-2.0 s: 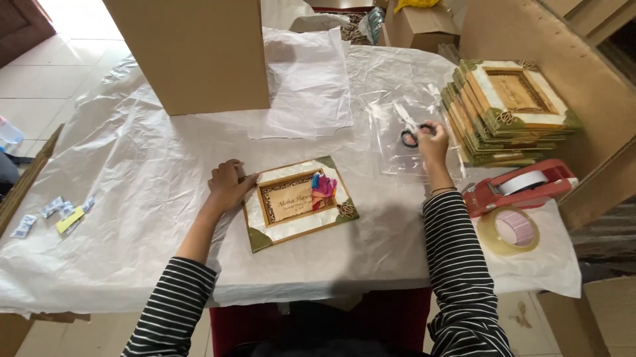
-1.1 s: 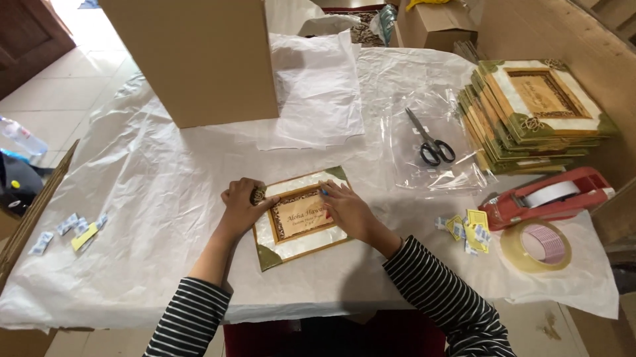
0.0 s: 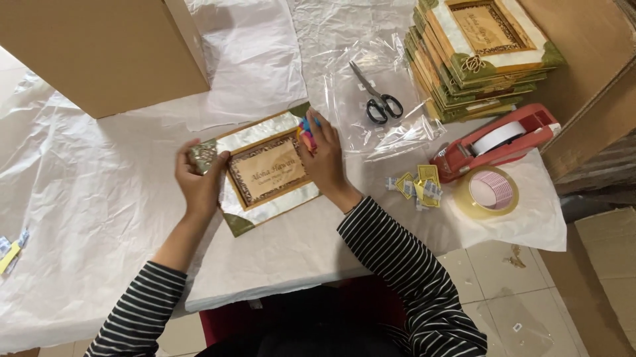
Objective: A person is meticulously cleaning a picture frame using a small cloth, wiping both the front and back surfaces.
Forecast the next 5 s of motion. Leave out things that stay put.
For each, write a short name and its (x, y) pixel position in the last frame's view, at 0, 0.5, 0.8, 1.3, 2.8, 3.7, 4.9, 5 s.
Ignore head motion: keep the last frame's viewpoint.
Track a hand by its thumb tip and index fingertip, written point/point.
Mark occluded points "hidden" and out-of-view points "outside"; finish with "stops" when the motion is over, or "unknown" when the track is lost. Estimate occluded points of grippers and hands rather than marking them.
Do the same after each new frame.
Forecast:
small blue and pink cloth: (307, 136) (275, 159) (257, 177) (256, 190) (237, 186) (248, 148) (240, 162) (240, 164)
left hand: (230, 154)/(196, 142) (220, 154)/(210, 147) (218, 154)/(213, 150) stops
right hand: (302, 139)/(306, 113) (277, 160)/(270, 141) (250, 204)/(238, 189) (264, 198)/(255, 200) (249, 202)/(231, 184) (251, 156)/(244, 155) (245, 177)/(230, 168) (246, 181)/(229, 171)

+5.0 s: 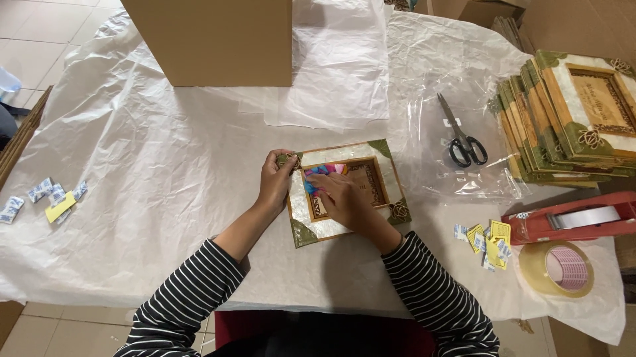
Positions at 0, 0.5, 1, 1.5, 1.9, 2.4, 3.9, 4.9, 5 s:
small blue and pink cloth: (321, 176) (326, 199) (357, 191) (361, 190) (345, 167) (320, 184) (351, 166) (328, 203) (329, 196)
left hand: (295, 156)/(291, 151) (309, 165)/(292, 153) (312, 179)/(288, 151) (312, 181)/(291, 153) (310, 180)/(291, 151) (308, 177)/(290, 152) (309, 169)/(294, 152) (316, 178)/(296, 155) (317, 180)/(296, 154)
right hand: (319, 194)/(306, 179) (326, 211)/(319, 210) (366, 205)/(362, 203) (373, 195)/(360, 183) (353, 174)/(346, 168) (320, 202)/(312, 195) (358, 172)/(352, 168) (332, 212)/(328, 214) (335, 205)/(328, 205)

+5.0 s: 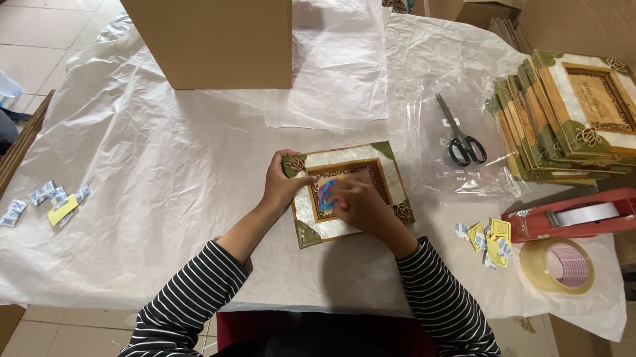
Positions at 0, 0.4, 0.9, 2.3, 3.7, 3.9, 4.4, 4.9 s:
small blue and pink cloth: (330, 196) (336, 174) (348, 202) (364, 197) (326, 177) (337, 174) (343, 205) (350, 178)
left hand: (317, 180)/(297, 155) (318, 182)/(297, 155) (319, 183)/(298, 156) (319, 182)/(299, 155) (311, 165)/(300, 154) (312, 167)/(299, 154) (319, 179)/(300, 156) (321, 182)/(300, 156)
right hand: (336, 205)/(329, 205) (345, 185)/(335, 180) (358, 210)/(349, 205) (377, 210)/(369, 192) (333, 186)/(328, 178) (343, 182)/(338, 174) (349, 214)/(343, 208) (360, 183)/(353, 177)

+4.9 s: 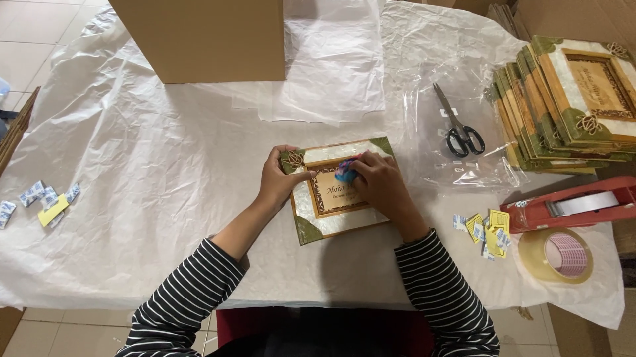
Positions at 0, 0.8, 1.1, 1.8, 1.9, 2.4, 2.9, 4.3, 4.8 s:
small blue and pink cloth: (347, 172) (363, 182) (363, 187) (348, 196) (342, 198) (324, 202) (317, 179) (368, 175) (371, 181)
left hand: (317, 176)/(296, 150) (317, 175)/(295, 150) (312, 167)/(295, 150) (306, 160)/(296, 149) stops
right hand: (357, 176)/(350, 171) (369, 187)/(371, 180) (369, 195)/(373, 188) (356, 204)/(356, 197) (353, 206)/(349, 201) (329, 212)/(324, 208) (320, 186)/(317, 181) (369, 182)/(381, 187) (368, 188)/(379, 198)

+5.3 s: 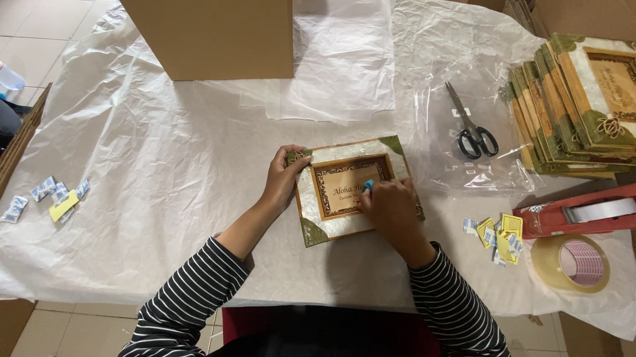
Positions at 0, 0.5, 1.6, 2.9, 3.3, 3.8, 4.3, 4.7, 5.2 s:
small blue and pink cloth: (367, 187) (337, 196) (307, 186) (324, 218) (350, 214) (372, 212) (408, 187) (403, 161) (463, 155)
left hand: (311, 158)/(304, 147) (312, 159)/(305, 148) (311, 157)/(304, 148) (311, 158)/(304, 148) (324, 174)/(305, 151) (324, 180)/(303, 150) (324, 178)/(304, 148) (326, 174)/(303, 141) (324, 184)/(305, 147)
right hand: (365, 193)/(374, 203) (332, 208)/(339, 203) (326, 197)/(309, 190) (328, 224)/(326, 232) (353, 210)/(352, 221) (375, 223)/(368, 216) (410, 198)/(407, 188) (403, 170)/(403, 163) (462, 160)/(466, 153)

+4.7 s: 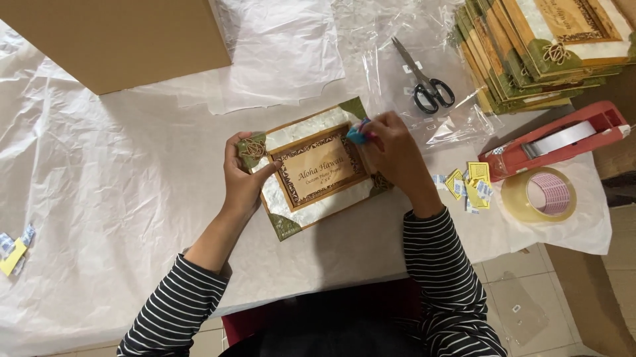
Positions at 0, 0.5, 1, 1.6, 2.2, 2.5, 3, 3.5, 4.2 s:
white picture frame with green corners: (321, 168) (324, 175) (326, 185) (332, 187) (334, 188) (336, 186) (339, 184) (332, 186) (332, 187)
small blue and pink cloth: (359, 133) (411, 115) (414, 130) (338, 172) (358, 168) (322, 181) (242, 195) (405, 142) (374, 154)
left hand: (282, 164)/(250, 134) (279, 176)/(249, 142) (291, 190)/(249, 165) (290, 200)/(260, 188) (289, 201)/(258, 186) (290, 202)/(260, 185) (287, 199)/(255, 185) (290, 202)/(255, 183) (293, 198)/(256, 181)
right hand: (361, 142)/(359, 135) (411, 121)/(414, 113) (414, 139)/(419, 129) (342, 194)/(334, 172) (354, 187)/(356, 168) (325, 199)/(318, 181) (258, 205)/(246, 200) (423, 158)/(401, 144) (391, 166)/(370, 160)

